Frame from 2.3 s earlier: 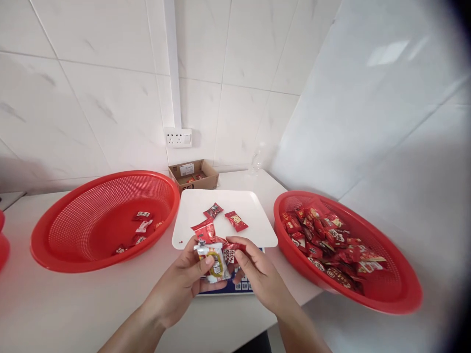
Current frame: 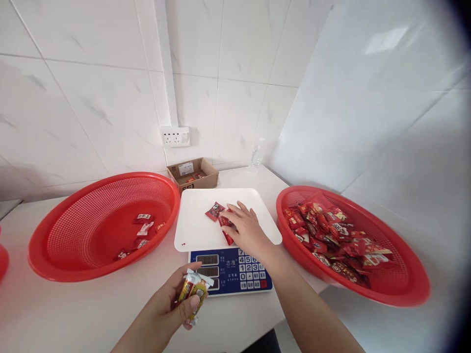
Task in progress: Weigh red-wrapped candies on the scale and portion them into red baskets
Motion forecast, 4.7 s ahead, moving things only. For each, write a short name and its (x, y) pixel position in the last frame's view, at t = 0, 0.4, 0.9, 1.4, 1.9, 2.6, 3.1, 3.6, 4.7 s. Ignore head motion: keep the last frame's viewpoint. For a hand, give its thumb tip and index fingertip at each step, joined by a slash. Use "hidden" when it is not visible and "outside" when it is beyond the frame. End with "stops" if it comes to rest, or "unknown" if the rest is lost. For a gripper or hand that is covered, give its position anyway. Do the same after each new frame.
yellow and white snack packet: (194, 291) (198, 292) (197, 310) (234, 340) (213, 229) (219, 228) (217, 223) stops
red candy packet with black and white logo: (227, 227) (231, 222) (229, 208) stops
left hand: (198, 290)/(200, 266) (205, 288)/(205, 268) (201, 318)/(207, 305) (230, 352)/(230, 351) (211, 236)/(207, 232) (212, 214)/(213, 213) (219, 202)/(218, 199) (243, 225)/(245, 213) (189, 318)/(191, 330)
right hand: (224, 225)/(218, 215) (233, 233)/(230, 220) (237, 275)/(227, 250) (246, 319)/(241, 337) (267, 285)/(252, 283) (270, 287)/(258, 283) (275, 289)/(263, 284) (272, 288)/(261, 283) (256, 289)/(250, 291)

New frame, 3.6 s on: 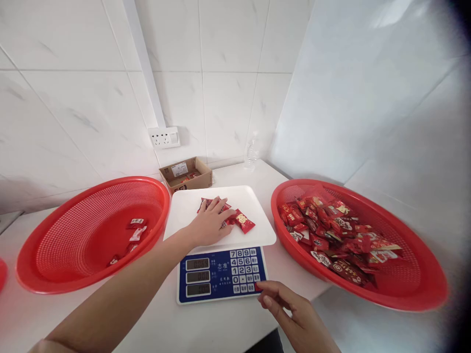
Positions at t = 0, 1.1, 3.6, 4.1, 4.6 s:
left hand: (234, 226)/(237, 213) (171, 330)/(175, 342) unknown
right hand: (263, 295)/(253, 288) (244, 296)/(239, 298) (294, 235)/(290, 224) (294, 229)/(290, 223) (307, 224)/(300, 217)

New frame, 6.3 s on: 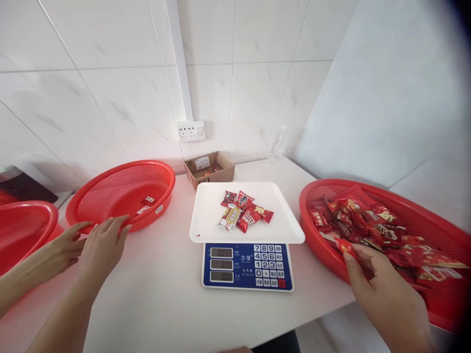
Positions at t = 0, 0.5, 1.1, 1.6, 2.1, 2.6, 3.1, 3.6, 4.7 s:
yellow and white snack packet: (231, 218) (231, 218) (231, 218) (231, 218) (233, 215) (211, 214) (191, 214) (171, 214) (171, 214)
red candy packet with white lettering: (248, 219) (248, 219) (248, 219) (248, 219) (248, 219) (248, 219) (248, 219) (259, 217) hidden
small bright red candy: (344, 246) (343, 246) (342, 247) (343, 247) (338, 245) (338, 246) (336, 245) (335, 245) (300, 227)
red plastic basket: hidden hidden (74, 236) (132, 212) (127, 214) stops
right hand: (347, 256)/(348, 249) (346, 257)/(347, 248) (344, 255)/(346, 247) (344, 255)/(345, 247) (346, 256)/(345, 246) (346, 256)/(344, 244) (345, 256)/(344, 245) (343, 256)/(342, 244) (307, 233)/(301, 225)

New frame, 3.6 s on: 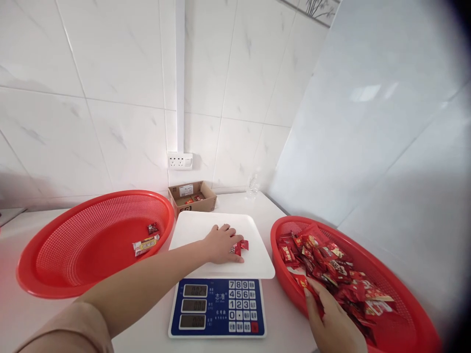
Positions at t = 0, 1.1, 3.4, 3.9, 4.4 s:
small bright red candy: (302, 281) (272, 262) (212, 236) stops
bunch of red candy packets: hidden hidden hidden (301, 246) (260, 242)
left hand: (245, 263)/(243, 241) (140, 263)/(150, 250) unknown
right hand: (307, 293)/(307, 280) (275, 267)/(272, 259) unknown

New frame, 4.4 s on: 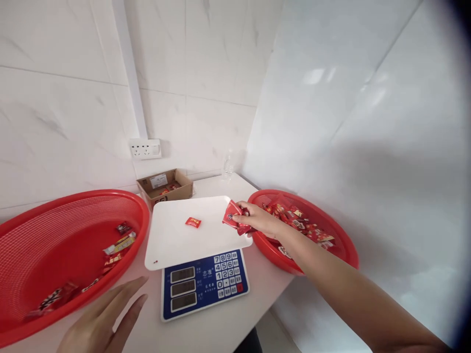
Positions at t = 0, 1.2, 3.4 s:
bunch of red candy packets: (237, 218) (208, 229) (204, 226)
left hand: (135, 304)/(142, 281) (126, 312)/(132, 286) (139, 312)/(144, 287)
right hand: (230, 217)/(230, 212) (218, 215)/(212, 203) unknown

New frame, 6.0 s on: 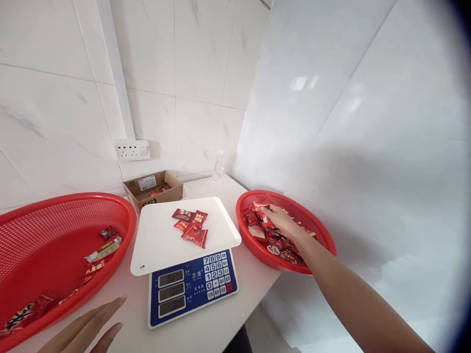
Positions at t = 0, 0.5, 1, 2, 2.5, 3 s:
red candy packet with gold lettering: (259, 209) (185, 224) (176, 236) stops
slim red candy packet: hidden (209, 230) (215, 214) (250, 221) hidden hidden
right hand: (260, 207)/(260, 210) (193, 220)/(195, 222) (201, 207)/(201, 206) (252, 229)/(252, 218) (268, 246)/(267, 241) (268, 246)/(269, 243)

